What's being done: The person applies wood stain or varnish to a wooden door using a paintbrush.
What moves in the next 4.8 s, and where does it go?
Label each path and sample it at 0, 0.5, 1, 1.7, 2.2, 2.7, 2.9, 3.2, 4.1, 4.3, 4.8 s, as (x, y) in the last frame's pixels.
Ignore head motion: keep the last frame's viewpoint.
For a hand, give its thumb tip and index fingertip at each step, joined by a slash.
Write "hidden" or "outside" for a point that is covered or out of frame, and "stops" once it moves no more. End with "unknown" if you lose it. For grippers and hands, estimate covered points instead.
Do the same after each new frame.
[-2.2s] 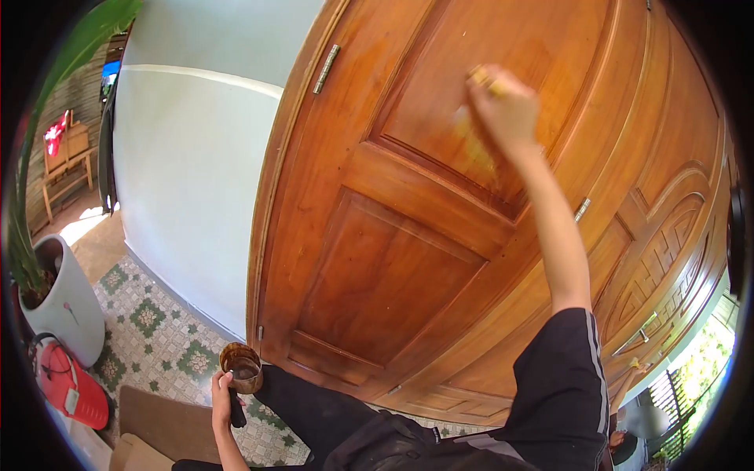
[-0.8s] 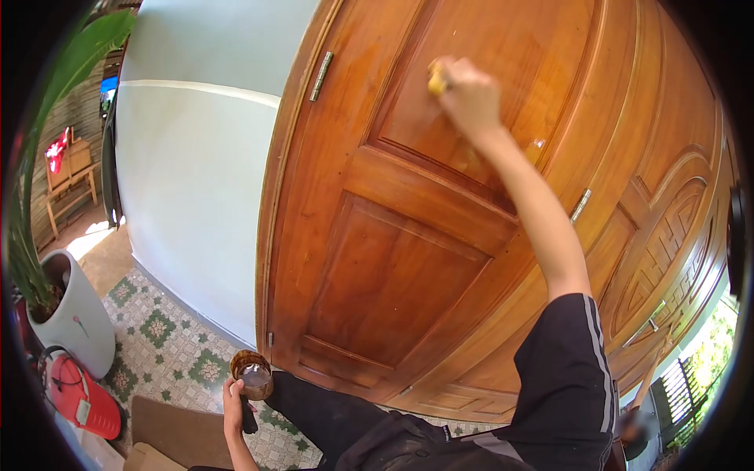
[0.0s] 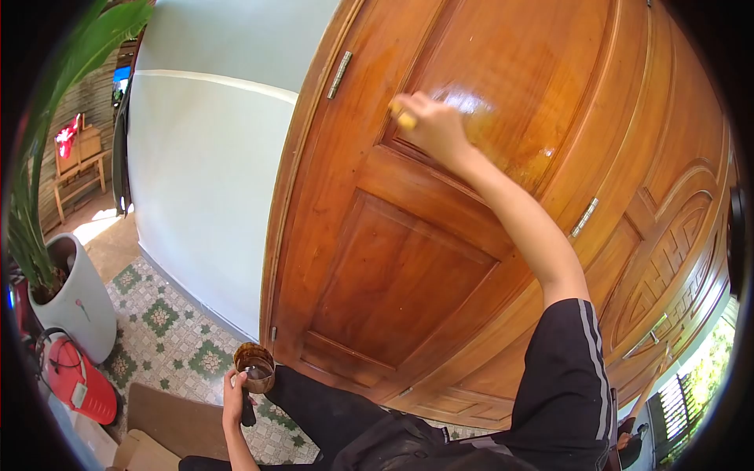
yellow-handled paintbrush: (401, 114) (489, 31) (487, 14) outside (418, 71) (426, 126) (504, 74) (609, 91) (584, 136) (545, 206) (556, 207)
right hand: (400, 114)/(401, 103) (472, 32)/(485, 37) (469, 14)/(480, 14) outside/(474, 6) (407, 91)/(411, 77) (419, 132)/(418, 123) (485, 78)/(494, 71) (593, 81)/(602, 78) (575, 129)/(582, 133) (543, 189)/(551, 191) (557, 190)/(552, 188)

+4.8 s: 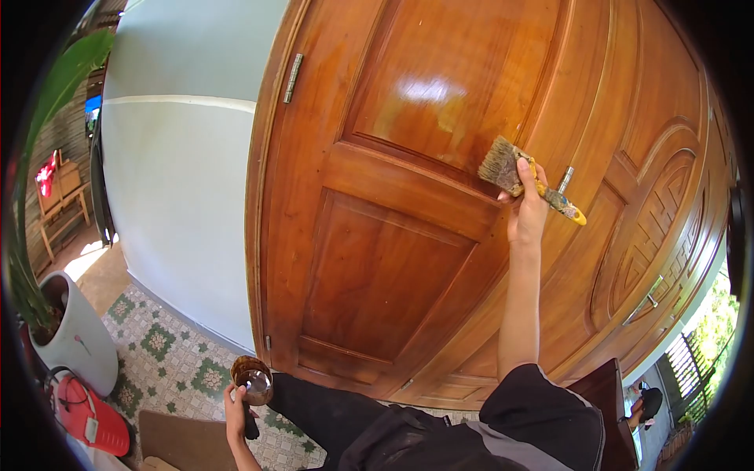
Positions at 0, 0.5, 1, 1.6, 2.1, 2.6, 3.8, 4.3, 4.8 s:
yellow-handled paintbrush: (527, 180) (516, 174) (445, 94) outside (299, 146) (322, 33) (306, 72) (287, 148) (354, 27)
right hand: (525, 162)/(521, 161) (522, 152)/(507, 144) (410, 77)/(410, 65) outside (304, 140)/(295, 132) (309, 38)/(318, 30) (293, 83)/(296, 74) (284, 148)/(283, 140) (339, 33)/(345, 30)

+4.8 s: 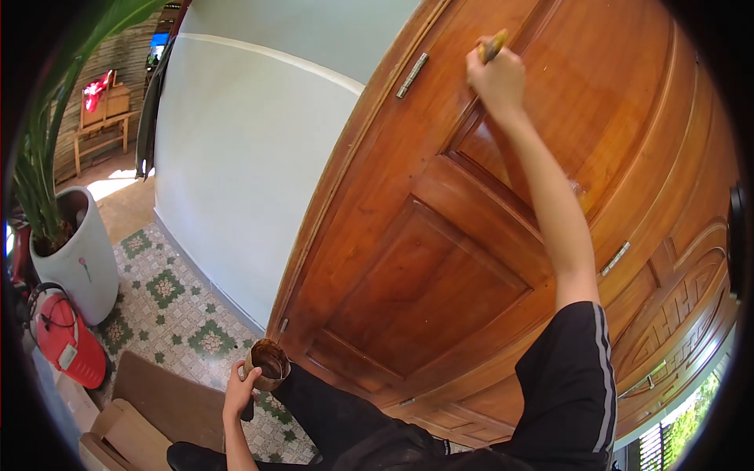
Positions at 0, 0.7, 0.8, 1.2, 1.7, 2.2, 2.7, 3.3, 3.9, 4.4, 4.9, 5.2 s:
yellow-handled paintbrush: (489, 49) (500, 70) (480, 89) (334, 249) (354, 150) (331, 250) (354, 216) (448, 209) (561, 306) (443, 173) (545, 266) (562, 305)
right hand: (475, 50)/(479, 49) (483, 68)/(485, 62) (463, 85)/(465, 78) (347, 245)/(343, 232) (377, 141)/(370, 128) (342, 250)/(331, 241) (359, 209)/(353, 197) (438, 192)/(443, 182) (566, 286)/(573, 286) (444, 161)/(454, 152) (545, 243)/(553, 241) (570, 285)/(577, 286)

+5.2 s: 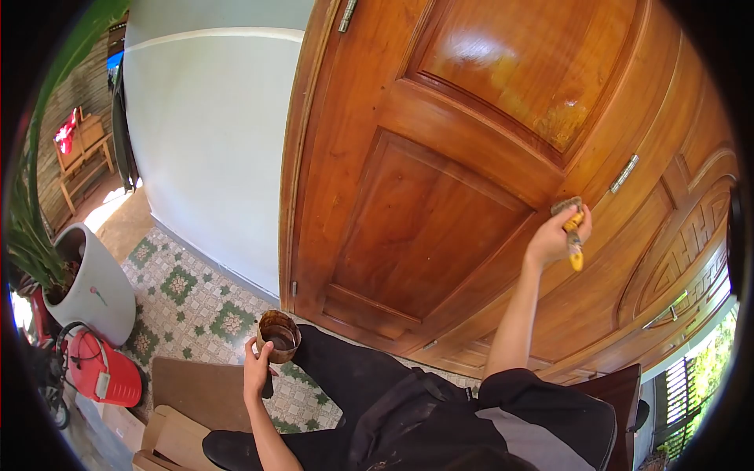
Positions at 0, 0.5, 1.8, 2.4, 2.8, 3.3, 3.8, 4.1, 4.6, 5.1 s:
yellow-handled paintbrush: (571, 228) (399, 148) (667, 80) (591, 219) (575, 222) (645, 80) (563, 139) (631, 31) (513, 145) (581, 12)
right hand: (577, 206)/(585, 207) (394, 123)/(401, 112) (655, 62)/(658, 53) (589, 198)/(595, 188) (572, 196)/(576, 186) (629, 62)/(630, 52) (546, 138)/(541, 124) (607, 23)/(607, 11) (502, 137)/(494, 121) (563, 2)/(570, 5)

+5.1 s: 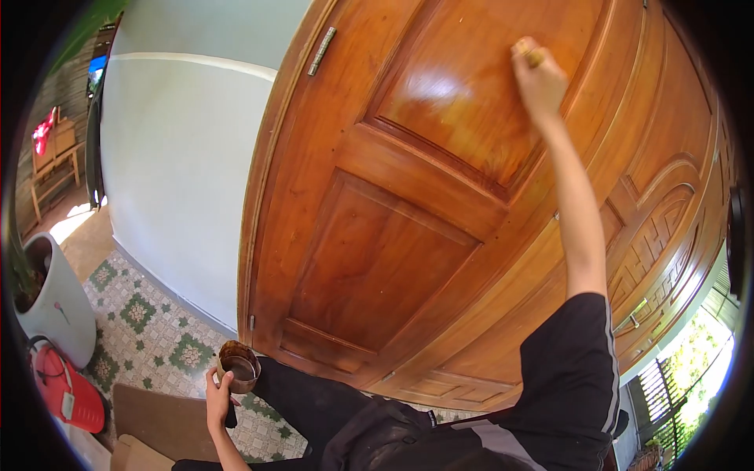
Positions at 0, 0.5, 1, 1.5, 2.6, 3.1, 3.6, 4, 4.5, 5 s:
yellow-handled paintbrush: (531, 55) (476, 50) (370, 158) outside (287, 356) (259, 291) (320, 78) (402, 16) (434, 4) outside
varnish cup with black handle: (238, 367) (238, 367) (239, 366) (231, 365) (221, 364) (200, 338) (194, 214) (213, 218) (214, 177) (186, 185)
left hand: (227, 373)/(216, 367) (228, 375)/(219, 368) (232, 374)/(219, 367) (218, 371)/(214, 369) (209, 373)/(206, 369) (191, 355)/(179, 350) (181, 218)/(156, 240) (190, 214)/(181, 245) (179, 164)/(181, 203) (146, 172)/(146, 201)
right hand: (515, 47)/(522, 49) (452, 53)/(456, 43) (373, 141)/(367, 134) outside (279, 360)/(277, 350) (253, 286)/(250, 272) (313, 78)/(317, 69) (389, 15)/(394, 9) outside outside

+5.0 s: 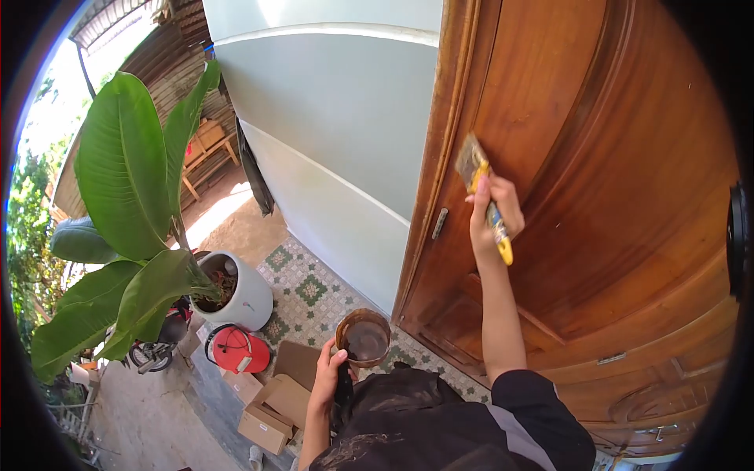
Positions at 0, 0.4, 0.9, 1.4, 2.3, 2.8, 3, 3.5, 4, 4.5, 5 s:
yellow-handled paintbrush: (484, 192) (482, 172) (455, 221) (549, 79) (495, 218) (561, 235) (633, 163) (507, 285) (647, 171) (545, 249) (415, 310)
varnish cup with black handle: (362, 338) (342, 339) (335, 335) (327, 326) (335, 322) (337, 318) (341, 314) (345, 318) (342, 317) (352, 323) (385, 301)
left hand: (344, 351)/(340, 335) (320, 350)/(328, 342) (312, 347)/(322, 339) (304, 339)/(315, 332) (309, 336)/(323, 326) (311, 331)/(323, 319) (314, 326)/(327, 315) (321, 330)/(330, 319) (316, 328)/(328, 324) (325, 335)/(337, 324) (359, 313)/(358, 293)
right hand: (483, 179)/(482, 186) (472, 152)/(477, 160) (453, 212)/(456, 216) (538, 47)/(540, 64) (492, 200)/(494, 214) (550, 220)/(556, 227) (627, 140)/(629, 148) (504, 275)/(512, 283) (644, 146)/(641, 161) (553, 228)/(545, 244) (403, 298)/(407, 304)

